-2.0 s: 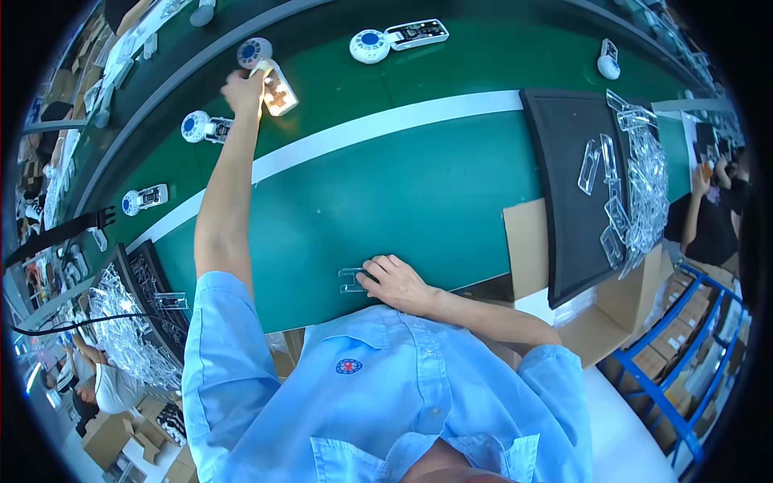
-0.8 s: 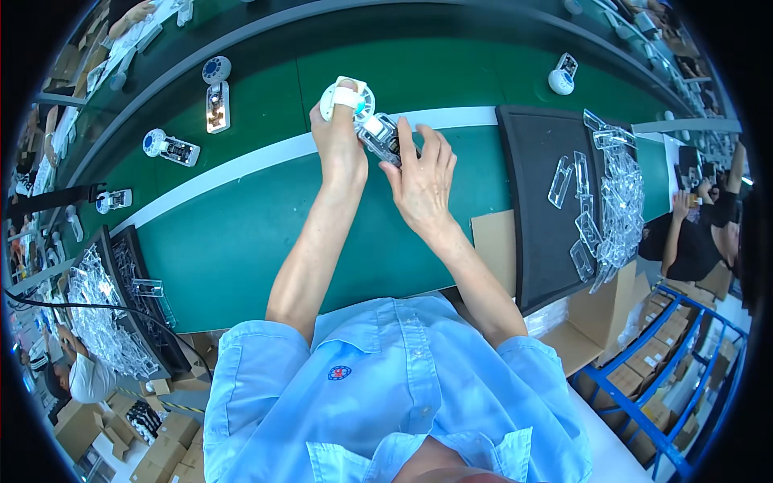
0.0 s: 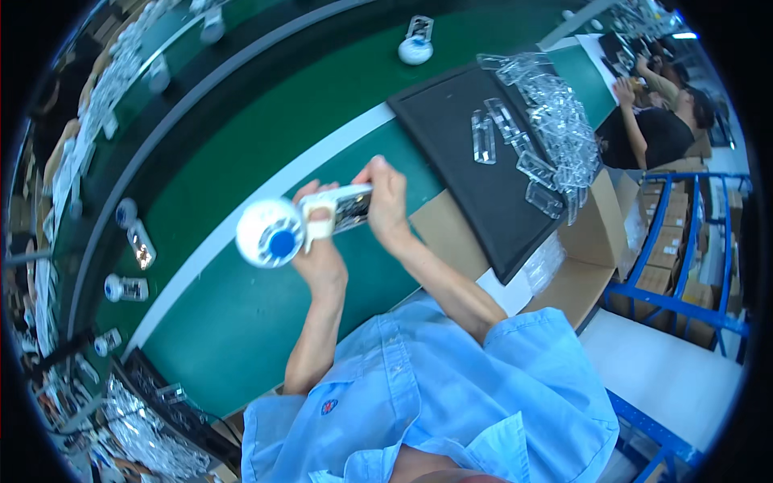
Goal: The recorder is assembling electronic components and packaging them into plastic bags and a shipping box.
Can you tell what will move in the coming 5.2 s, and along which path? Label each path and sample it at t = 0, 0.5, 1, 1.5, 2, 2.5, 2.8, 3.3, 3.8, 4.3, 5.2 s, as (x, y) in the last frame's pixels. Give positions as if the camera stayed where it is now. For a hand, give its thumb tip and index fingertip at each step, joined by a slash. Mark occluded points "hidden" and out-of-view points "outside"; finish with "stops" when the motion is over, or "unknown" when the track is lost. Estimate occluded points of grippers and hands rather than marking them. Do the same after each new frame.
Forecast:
white handheld fan with blue hub: (304, 222) (226, 146) (107, 293) stops
white handheld fan with blue hub: (418, 41) (418, 41) (372, 53) (291, 170) (306, 180) (315, 216) (242, 151) (221, 123) (153, 222) stops
clear plastic handle cover: (345, 210) (257, 143) hidden hidden hidden hidden hidden hidden hidden hidden hidden
clear plastic handle cover: (483, 136) (487, 134) (486, 131) (338, 152) (326, 200) (360, 213) (296, 166) hidden hidden hidden (160, 234)
bundle of clear plastic covers: hidden hidden hidden hidden hidden hidden hidden (538, 252) (538, 252) (534, 239) (558, 270)
left hand: (319, 205)/(312, 185) (262, 105)/(221, 94) (376, 76)/(347, 54) (232, 169)/(246, 146) (266, 189)/(267, 159) (348, 210)/(334, 187) (280, 132)/(288, 127) (377, 156)/(372, 144) (513, 221)/(496, 204) (512, 225)/(508, 211) (526, 232)/(523, 232)
right hand: (379, 156)/(358, 185) (474, 150)/(494, 140) (498, 141)/(494, 134) (351, 180)/(353, 138) (333, 227)/(333, 179) (393, 174)/(372, 194) (383, 178)/(368, 178) (536, 291)/(533, 297) (526, 273)/(532, 279) (524, 240)/(533, 249) (523, 232)/(510, 228)

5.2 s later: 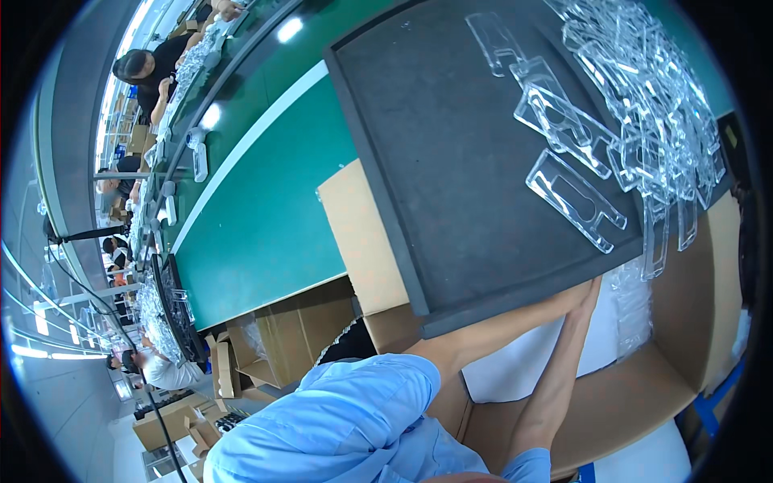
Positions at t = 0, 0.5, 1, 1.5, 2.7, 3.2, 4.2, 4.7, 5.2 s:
bundle of clear plastic covers: (594, 356) (584, 418) (176, 243) (199, 245) (243, 241) (211, 243) (223, 241) stops
crumpled clear plastic bag: hidden hidden hidden hidden (228, 235) (201, 240) (155, 277) (188, 288) (175, 303)
crumpled clear plastic bag: hidden hidden hidden hidden (246, 233) (196, 229) (219, 220) (184, 263) (174, 275)
left hand: (592, 268)/(590, 268) (531, 448)/(564, 412) (184, 271)/(174, 237) (202, 253)/(206, 231) (223, 208)/(227, 203) (194, 219)/(197, 216) (137, 243)/(152, 236) (186, 245)/(187, 237) (168, 256)/(175, 260)
right hand: (598, 269)/(584, 258) (586, 435)/(587, 399) (204, 257)/(220, 231) (197, 249)/(214, 230) (237, 207)/(242, 201) (193, 211)/(195, 208) (211, 170)/(211, 168) (178, 238)/(176, 237) (220, 196)/(219, 191)

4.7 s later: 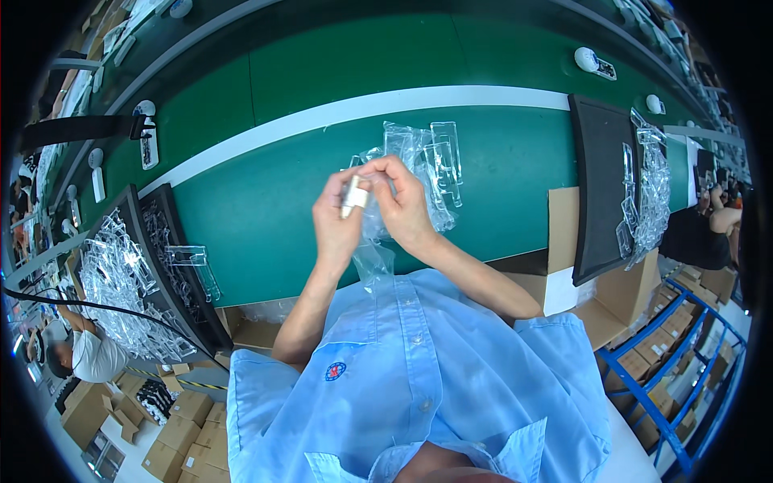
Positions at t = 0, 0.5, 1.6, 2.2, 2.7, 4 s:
crumpled clear plastic bag: (373, 256) (313, 282) (344, 271) (344, 291) (320, 335) hidden
crumpled clear plastic bag: (374, 217) (301, 232) (351, 244) (345, 271) (320, 328) hidden
crumpled clear plastic bag: hidden (413, 170) (402, 235) (373, 277) (329, 334) hidden
left hand: (370, 187)/(364, 173) (291, 196)/(289, 203) (330, 216)/(334, 205) (314, 219)/(329, 235) (301, 292)/(311, 301) (263, 294)/(257, 287)
right hand: (375, 175)/(367, 173) (421, 134)/(427, 129) (548, 66)/(559, 44) (527, 59)/(526, 37) (507, 56)/(502, 34) (407, 176)/(399, 148)

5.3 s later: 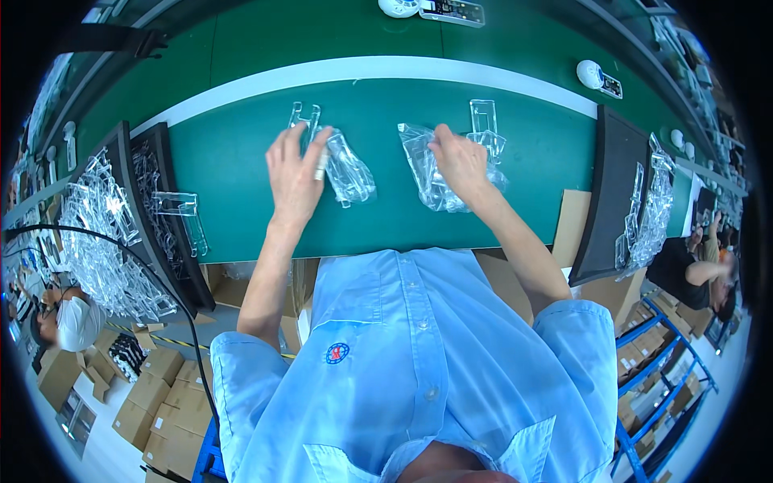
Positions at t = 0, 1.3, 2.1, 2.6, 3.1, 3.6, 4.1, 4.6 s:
white handheld fan with blue hub: (429, 8) (429, 8) (429, 8) (429, 8) (429, 8) (233, 39) (269, 33) (386, 80)
bundle of clear plastic covers: (449, 171) (398, 162) stops
bunch of clear plastic bags: (348, 171) (375, 219) (339, 164) (318, 279) (273, 280) hidden hidden hidden
clear plastic handle cover: (302, 127) (302, 127) (302, 127) (302, 127) (272, 150) (285, 133) (265, 140) (398, 104)
left hand: (320, 150)/(323, 124) (365, 225)/(366, 193) (319, 146)/(325, 133) (313, 290)/(316, 275) (258, 272)/(245, 261) (189, 44)/(189, 57) (213, 20)/(211, 20) (377, 42)/(357, 35)
right hand: (431, 147)/(442, 140) (399, 174)/(393, 163) (494, 168)/(491, 157) (403, 193)/(394, 179) (290, 152)/(278, 146) (324, 116)/(284, 104) (325, 160)/(294, 134) (423, 147)/(437, 98)

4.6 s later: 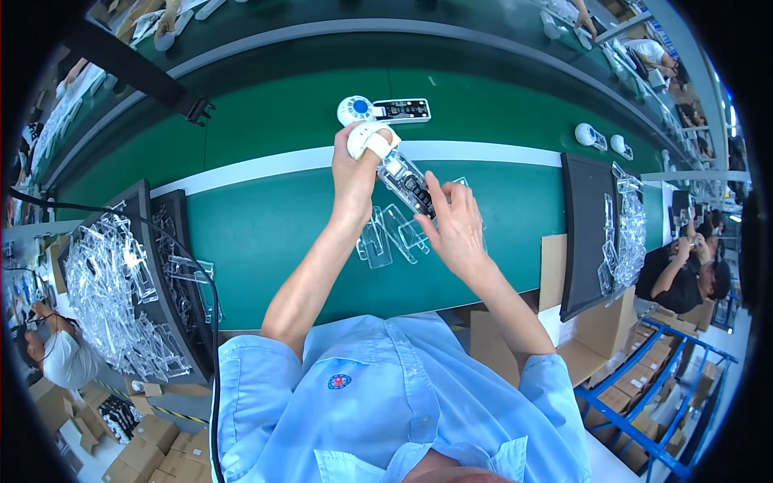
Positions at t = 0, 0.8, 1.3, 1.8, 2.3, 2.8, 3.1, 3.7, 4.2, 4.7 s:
white handheld fan with blue hub: (389, 163) (379, 176) (423, 100) (301, 103) stops
white handheld fan with blue hub: (382, 111) (382, 111) (382, 111) (305, 109) (435, 138) (461, 163) (464, 161) (486, 209) (459, 93) (377, 79)
clear plastic handle cover: (408, 185) (440, 183) (444, 106) (327, 104) stops
clear plastic handle cover: (462, 200) (462, 200) (462, 200) (462, 202) (493, 214) (469, 181) (448, 179) (482, 210) (430, 106) (417, 102)
clear plastic handle cover: (474, 243) (474, 243) (474, 243) (474, 243) (474, 243) (474, 243) (474, 243) (474, 243) (474, 243) (484, 230)
left hand: (386, 133)/(366, 125) (411, 165)/(398, 148) (395, 128)/(366, 107) (277, 105)/(248, 109) (367, 109)/(371, 107) (416, 134)/(397, 129) (418, 131)/(401, 128) (464, 186)/(456, 168) (412, 68)/(400, 73) (406, 86)/(374, 70)
right hand: (423, 218)/(432, 176) (450, 163)/(433, 165) (475, 104)/(455, 115) (477, 194)/(457, 182) (505, 215)/(490, 205) (458, 210)/(474, 175) (439, 197)/(458, 160) (501, 190)/(478, 191) (498, 200)/(494, 190) (500, 237)/(494, 232)

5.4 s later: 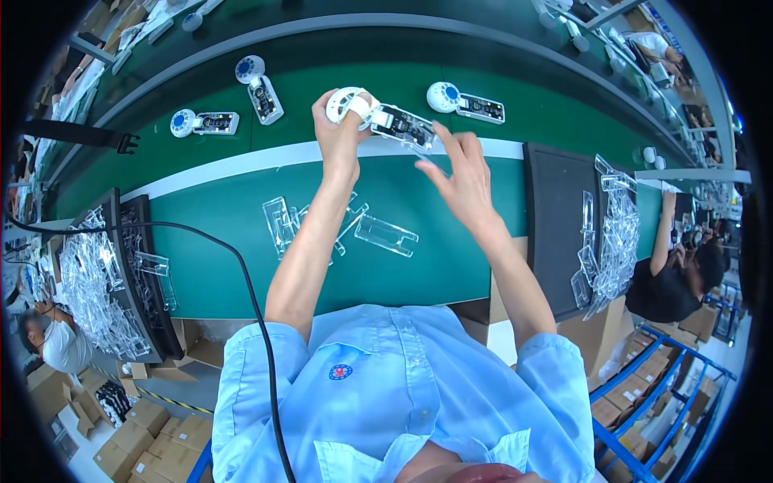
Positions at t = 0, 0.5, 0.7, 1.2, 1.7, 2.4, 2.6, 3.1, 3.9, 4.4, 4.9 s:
white handheld fan with blue hub: (377, 118) (367, 160) (330, 175) (295, 137) (324, 159) (324, 153) (322, 150) (310, 150) (354, 195) (249, 176) (212, 167)
clear plastic handle cover: (423, 139) (396, 164) (368, 183) (334, 151) (362, 159) (351, 164) (355, 167) (347, 167) (385, 195) (301, 178) (259, 169)
left hand: (364, 97)/(338, 91) (348, 136)/(343, 125) (347, 152)/(363, 144) (310, 119)/(314, 116) (362, 169)/(336, 133) (305, 142)/(326, 137) (321, 139)/(336, 142) (317, 136)/(324, 131) (408, 224)/(352, 161) (264, 168)/(275, 160) (229, 146)/(250, 146)
right hand: (418, 169)/(437, 132) (395, 191)/(407, 139) (365, 202)/(369, 150) (371, 131)/(356, 148) (415, 115)/(375, 136) (358, 189)/(367, 151) (357, 197)/(365, 155) (354, 191)/(365, 156) (424, 131)/(382, 163) (322, 157)/(319, 163) (276, 171)/(283, 163)

